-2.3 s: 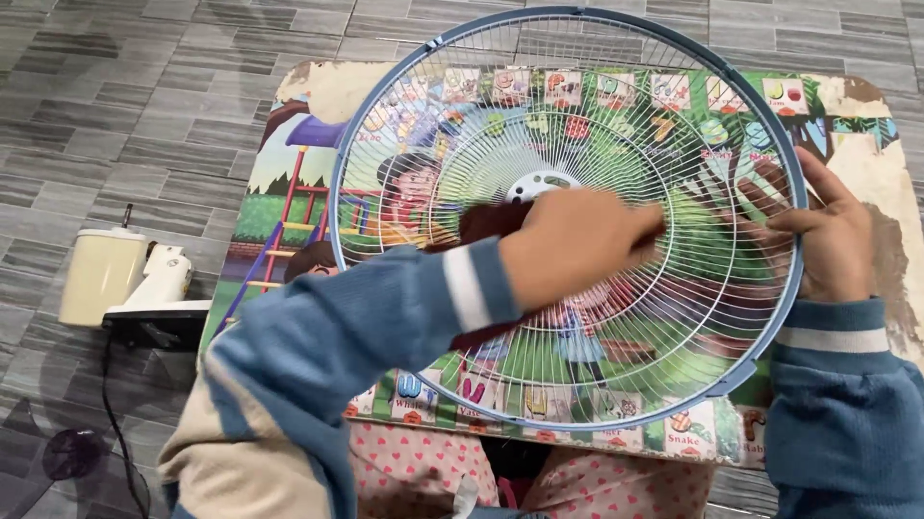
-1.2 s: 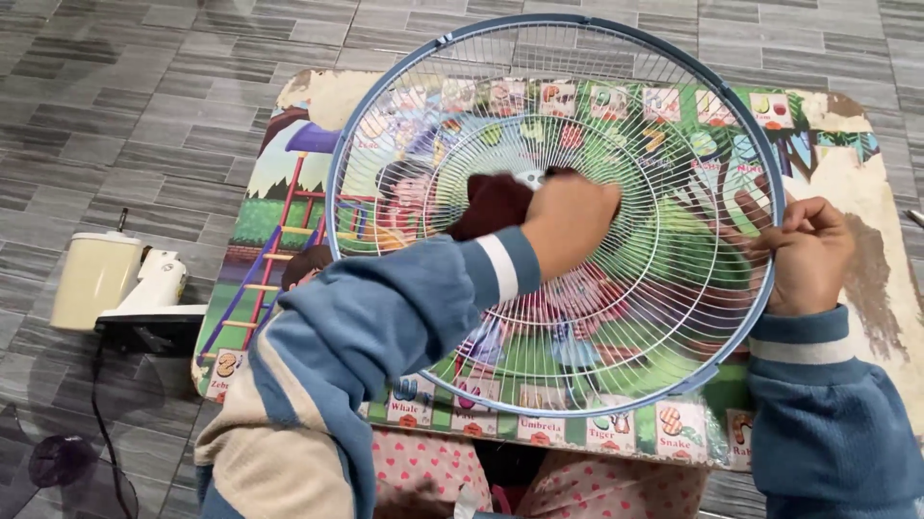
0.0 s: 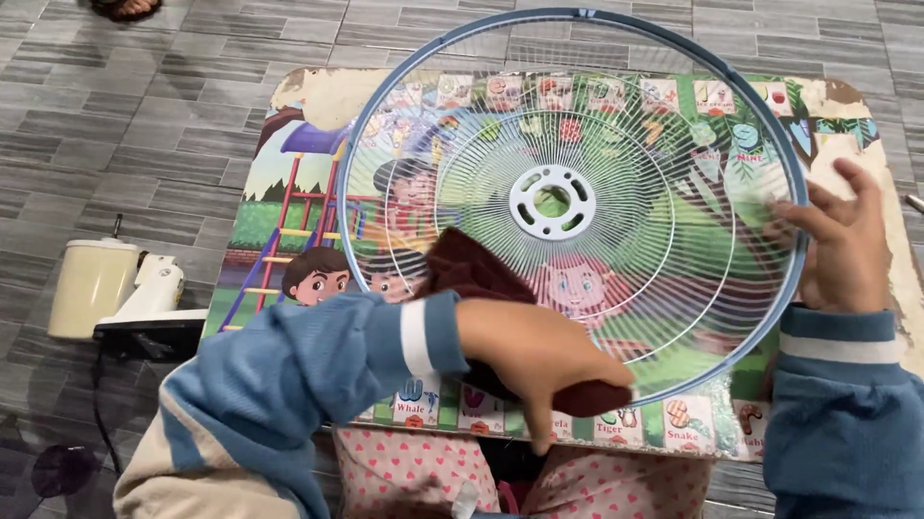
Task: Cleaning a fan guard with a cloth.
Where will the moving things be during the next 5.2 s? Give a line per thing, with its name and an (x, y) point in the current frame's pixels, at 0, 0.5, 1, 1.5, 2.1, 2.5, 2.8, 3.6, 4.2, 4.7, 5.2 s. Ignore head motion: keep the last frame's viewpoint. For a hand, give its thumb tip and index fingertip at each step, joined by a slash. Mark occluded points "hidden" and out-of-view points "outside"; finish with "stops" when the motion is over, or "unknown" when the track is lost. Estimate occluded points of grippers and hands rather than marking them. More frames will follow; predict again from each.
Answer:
blue-rimmed wire fan guard: (560, 203) (555, 207) (553, 209) (553, 191) (549, 196) (581, 184) (573, 190) stops
dark maroon cloth: (488, 296) (508, 219) (563, 376) (528, 224) (582, 323) (514, 275) (493, 317) (553, 290) (538, 233) (587, 311) (663, 275)
left hand: (535, 451)/(607, 387) (609, 236)/(602, 228) (688, 364)/(689, 380) (646, 242)/(639, 234) (687, 387)/(716, 333) (571, 392)/(640, 362) (499, 392)/(564, 356) (697, 366)/(702, 365) (631, 244)/(617, 233) (727, 363)/(719, 355) (716, 233)/(727, 182)
right hand: (789, 212)/(842, 162) (773, 251)/(786, 170) (770, 255)/(798, 182) (767, 259)/(822, 188) (770, 257)/(813, 223) (807, 225)/(869, 175) (790, 234)/(810, 175) (797, 240)/(828, 169) (792, 238)/(833, 168) (792, 243)/(841, 168) (827, 205)/(885, 137)

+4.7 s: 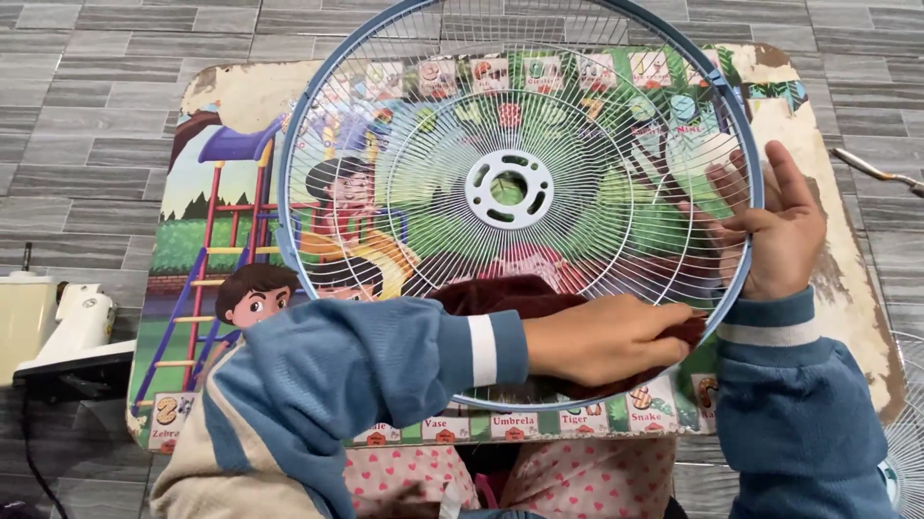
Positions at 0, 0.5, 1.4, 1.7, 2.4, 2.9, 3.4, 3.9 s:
blue-rimmed wire fan guard: (515, 192) (513, 194) (503, 197) (472, 184) (480, 163) (497, 183) stops
dark maroon cloth: (541, 310) (607, 277) (604, 181) (550, 226) (508, 261) (533, 320) (499, 271) (501, 328)
left hand: (679, 352)/(672, 343) (654, 232)/(663, 174) (527, 423)/(556, 397) (381, 398)/(421, 378) (266, 164)/(265, 139) (278, 175)/(244, 127) (291, 166)/(246, 132) (293, 176)/(278, 144)
right hand: (734, 221)/(775, 143) (764, 184)/(813, 114) (596, 165)/(593, 103) (538, 181)/(514, 130) (479, 283)/(460, 245) (471, 289)/(437, 276) (467, 273)/(442, 209) (475, 300)/(438, 244)

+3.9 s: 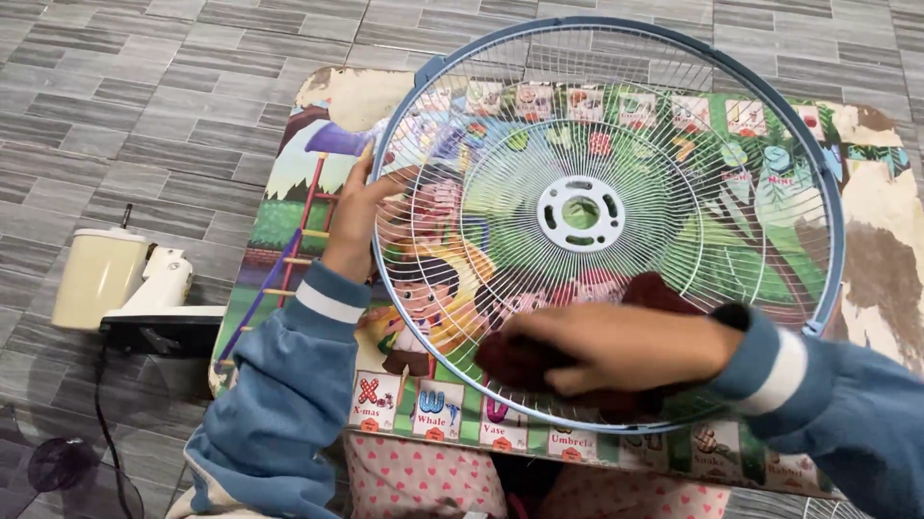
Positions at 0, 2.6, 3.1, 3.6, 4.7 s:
blue-rimmed wire fan guard: (592, 218) (422, 280) (466, 251) (494, 233) (596, 231)
dark maroon cloth: (592, 353) hidden hidden hidden (598, 376)
left hand: (411, 178)/(398, 147) (425, 371)/(424, 365) unknown

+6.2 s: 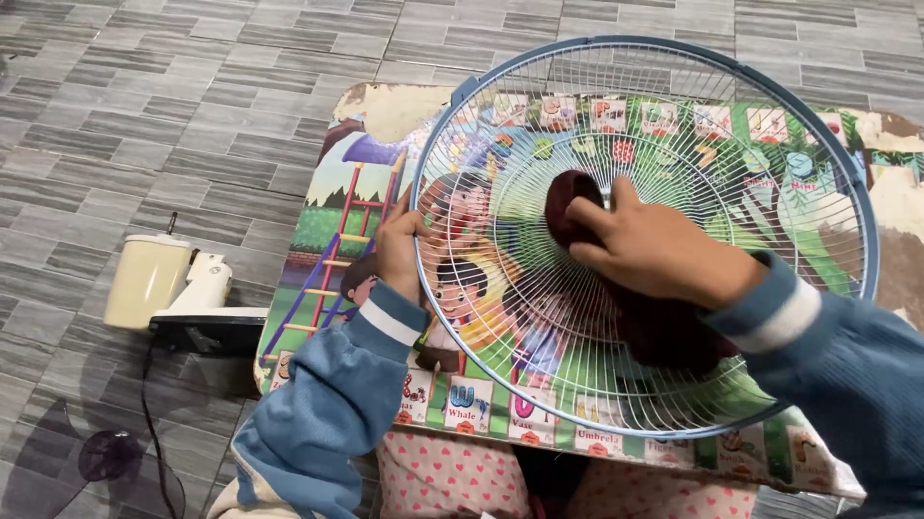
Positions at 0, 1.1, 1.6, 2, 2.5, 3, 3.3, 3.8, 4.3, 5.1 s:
blue-rimmed wire fan guard: (624, 228) (629, 224) (629, 224) (605, 215) (576, 201) (588, 207) (595, 217) (589, 222) (597, 225) (598, 237)
dark maroon cloth: (635, 296) (607, 275) (525, 300) (540, 311) (555, 271) (508, 305) (580, 341) (634, 231) (648, 336) (639, 323)
left hand: (424, 233)/(412, 189) (432, 238)/(415, 187) (431, 236)/(417, 196) (436, 206)/(421, 185) (435, 218)/(442, 197) (444, 222)/(442, 182) (427, 219)/(416, 195) (411, 203)/(397, 176) (410, 223)/(396, 179) (401, 229)/(391, 190)
right hand: (574, 257)/(577, 222) (550, 216)/(560, 177) (489, 288)/(477, 249) (495, 256)/(478, 217) (524, 255)/(518, 206) (473, 304)/(463, 267) (528, 302)/(487, 274) (613, 246)/(580, 213) (594, 392)/(555, 371) (610, 384)/(547, 333)

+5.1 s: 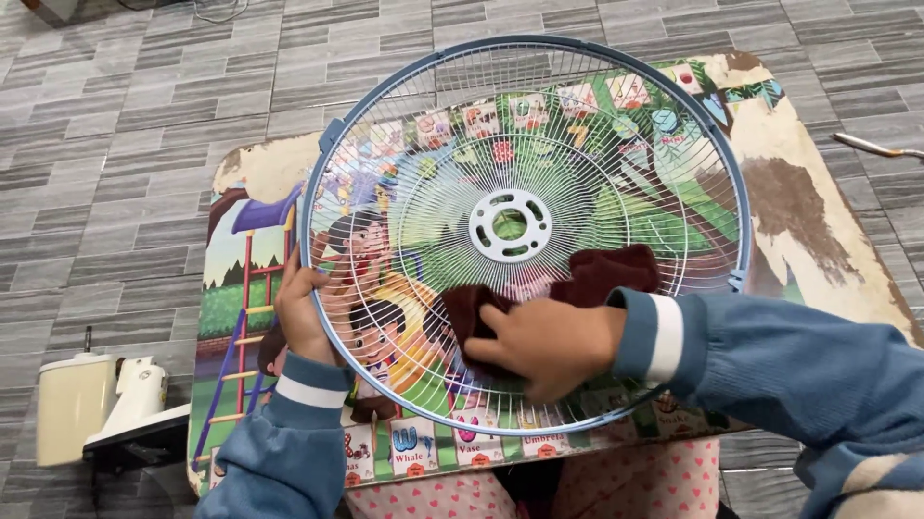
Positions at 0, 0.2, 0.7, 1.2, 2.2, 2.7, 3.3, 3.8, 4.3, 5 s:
blue-rimmed wire fan guard: (515, 229) (515, 222) (522, 227) (525, 228) (531, 229) (525, 236) (522, 235) (524, 238) (504, 230) (498, 241)
dark maroon cloth: (549, 310) (566, 339) (523, 285) (524, 307) (529, 243) (556, 358) (541, 244) (574, 371) (563, 252) (592, 362)
left hand: (312, 279)/(293, 244) (316, 281)/(299, 237) (313, 281)/(293, 247) (321, 283)/(294, 238) (317, 282)/(295, 231) (312, 283)/(298, 235) (443, 384)/(416, 357) (497, 394)/(510, 408) (470, 395)/(471, 387) (482, 412)/(492, 451)
right hand: (536, 377)/(469, 344) (541, 416)/(497, 401) (501, 291)/(456, 258) (496, 381)/(439, 333) (508, 302)/(469, 251) (577, 433)/(524, 432) (490, 308)/(481, 254) (528, 420)/(539, 422) (483, 279)/(489, 247) (564, 381)/(533, 376)

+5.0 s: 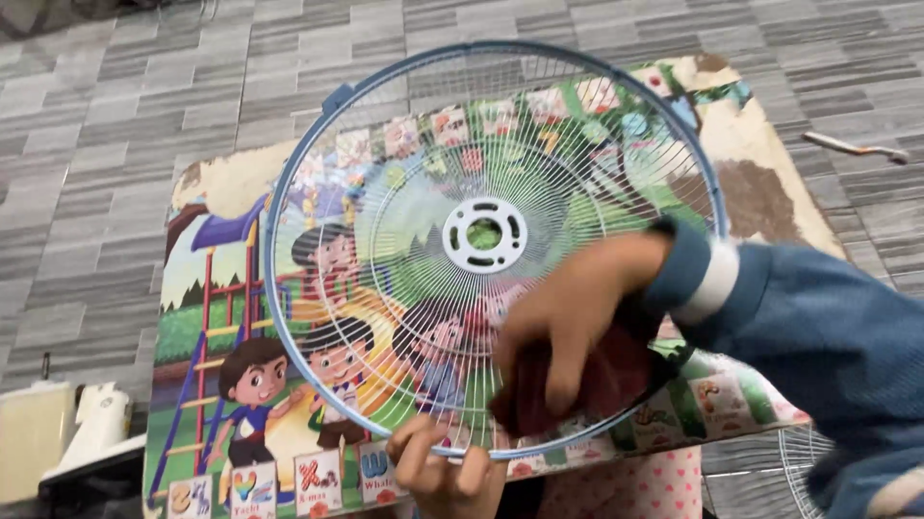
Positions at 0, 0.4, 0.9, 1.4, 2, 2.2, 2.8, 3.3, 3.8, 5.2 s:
blue-rimmed wire fan guard: (489, 241) (489, 232) (500, 227) (479, 228) (478, 225) (476, 227) (464, 213) (477, 226) (481, 220) (470, 214)
dark maroon cloth: (585, 368) (552, 247) (567, 376) (545, 292) (513, 293) (524, 291) (526, 263) (541, 323) (514, 289) (532, 198)
left hand: (472, 416)/(482, 457) (469, 424)/(475, 433) (480, 429)/(478, 433) (477, 422)/(486, 432) (463, 431)/(476, 432) (478, 411)/(485, 425) (473, 408)/(486, 415) (458, 380)/(457, 376) (473, 390)/(455, 369) (486, 397)/(462, 420)
right hand: (556, 387)/(524, 382) (509, 313)/(487, 263) (558, 403)/(516, 413) (499, 373)/(485, 348) (486, 298)/(444, 261) (457, 341)/(436, 307) (496, 260)/(481, 206) (519, 408)/(500, 400) (474, 313)/(444, 259) (478, 183)/(478, 146)

